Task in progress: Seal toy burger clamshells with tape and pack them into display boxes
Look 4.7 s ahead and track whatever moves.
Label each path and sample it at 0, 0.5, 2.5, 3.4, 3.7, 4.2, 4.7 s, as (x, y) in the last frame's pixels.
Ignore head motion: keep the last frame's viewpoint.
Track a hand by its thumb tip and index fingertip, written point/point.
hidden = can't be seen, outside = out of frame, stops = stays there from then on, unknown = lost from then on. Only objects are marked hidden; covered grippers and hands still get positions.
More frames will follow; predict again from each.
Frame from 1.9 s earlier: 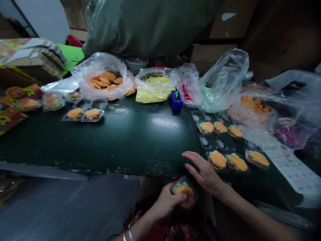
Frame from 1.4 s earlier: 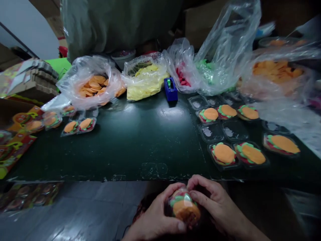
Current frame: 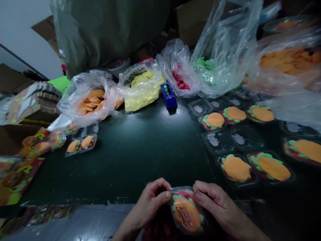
toy burger in clear labeled clamshell: (187, 210) (173, 182) (169, 188) (167, 192) (162, 191) outside outside
left hand: (174, 191)/(172, 194) (161, 176)/(160, 177) (155, 191)/(159, 176) (156, 175)/(165, 177) (151, 178)/(158, 178) (178, 224)/(186, 222) (176, 226)/(185, 226)
right hand: (192, 189)/(203, 206) (181, 168)/(188, 180) unknown

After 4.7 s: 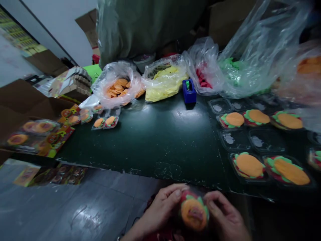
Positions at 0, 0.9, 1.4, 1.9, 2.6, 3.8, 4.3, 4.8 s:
toy burger in clear labeled clamshell: (193, 210) (199, 182) (186, 179) (184, 189) (185, 196) (184, 199) (188, 199) (182, 199)
left hand: (182, 194)/(189, 199) (187, 173)/(186, 174) (187, 190)/(190, 178) (186, 192)/(190, 190) (182, 197)/(187, 195) (188, 207)/(191, 195) (188, 207)/(191, 192) (182, 210)/(190, 195)
right hand: (204, 201)/(203, 205) (215, 190)/(213, 189) (196, 197)/(197, 199) unknown

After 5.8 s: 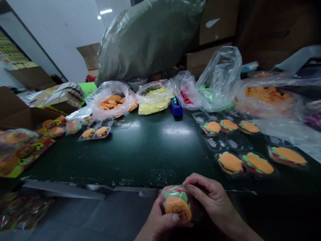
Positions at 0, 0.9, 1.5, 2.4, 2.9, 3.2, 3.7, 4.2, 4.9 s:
toy burger in clear labeled clamshell: (177, 206) (179, 209) (191, 206) (190, 217) (194, 221) (193, 219) (190, 220) (194, 217) (201, 205)
left hand: (180, 218)/(182, 193) (181, 217)/(187, 201) (195, 207)/(194, 195) (192, 229)/(192, 202) (182, 206)/(183, 196) (188, 206)/(189, 209) (183, 205)/(183, 209) (182, 195)/(186, 199) (205, 172)/(213, 166)
right hand: (187, 186)/(185, 193) (184, 188)/(185, 184) (182, 180)/(176, 168) (209, 208)/(201, 185) (192, 238)/(189, 206) (191, 237)/(188, 205) (191, 239)/(186, 204) (194, 224)/(186, 200) (199, 202)/(193, 195)

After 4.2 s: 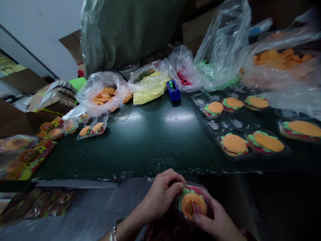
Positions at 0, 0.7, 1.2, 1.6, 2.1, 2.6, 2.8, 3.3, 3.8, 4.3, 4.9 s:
toy burger in clear labeled clamshell: (194, 204) (202, 190) (208, 195) (229, 188) (224, 188) (224, 191) (226, 193) (217, 217) (217, 214) (212, 208) (204, 199)
left hand: (182, 184)/(185, 187) (205, 157)/(214, 150) (205, 161)/(214, 152) (216, 148)/(222, 140) (210, 152)/(216, 141) (211, 154)/(218, 142) (216, 150)/(215, 139) (207, 200)/(207, 202) (204, 205)/(203, 207) (203, 200)/(199, 203) (201, 209)/(195, 178)
right hand: (194, 212)/(186, 187) (199, 188)/(194, 180) (207, 192)/(198, 183) (227, 185)/(216, 178) (227, 185)/(212, 177) (226, 191)/(212, 182) (229, 196)/(214, 182) (212, 226)/(206, 197) (206, 226)/(204, 197) (206, 225)/(199, 195) (208, 206)/(196, 186)

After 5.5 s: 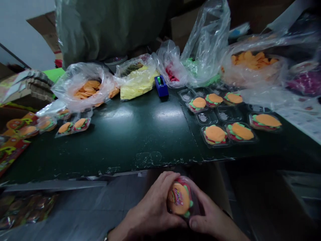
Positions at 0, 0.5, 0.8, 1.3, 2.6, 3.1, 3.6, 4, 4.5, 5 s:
toy burger in clear labeled clamshell: (181, 198) (182, 201) (187, 201) (182, 194) (184, 200) (134, 193) (122, 191) (121, 191) (123, 189) (122, 192)
left hand: (187, 230)/(182, 177) (191, 232)/(181, 181) (191, 227)/(185, 181) (187, 207)/(183, 184) (190, 226)/(183, 185) (131, 208)/(138, 183) (119, 186)/(124, 182) (120, 184)/(125, 180) (121, 188)/(127, 178) (119, 189)/(125, 181)
right hand: (193, 224)/(176, 179) outside/(182, 183) (196, 227)/(182, 180) (189, 224)/(178, 180) (191, 203)/(188, 189) (138, 194)/(144, 188) (138, 175)/(135, 171) (118, 167)/(114, 163) (124, 166)/(111, 163) (126, 161)/(124, 158)

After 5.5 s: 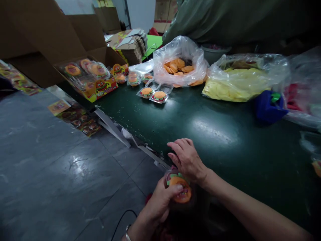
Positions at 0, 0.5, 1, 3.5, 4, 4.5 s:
toy burger in clear labeled clamshell: (179, 187) (177, 180) (179, 213) (227, 158) (235, 147) (222, 123)
left hand: (185, 185)/(183, 176) (181, 187)/(183, 172) (179, 228)/(181, 187) (235, 163)/(226, 146) (245, 148)/(233, 137) (222, 126)/(215, 117)
right hand: (168, 152)/(165, 148) (168, 148)/(168, 148) (208, 178)/(201, 175) unknown

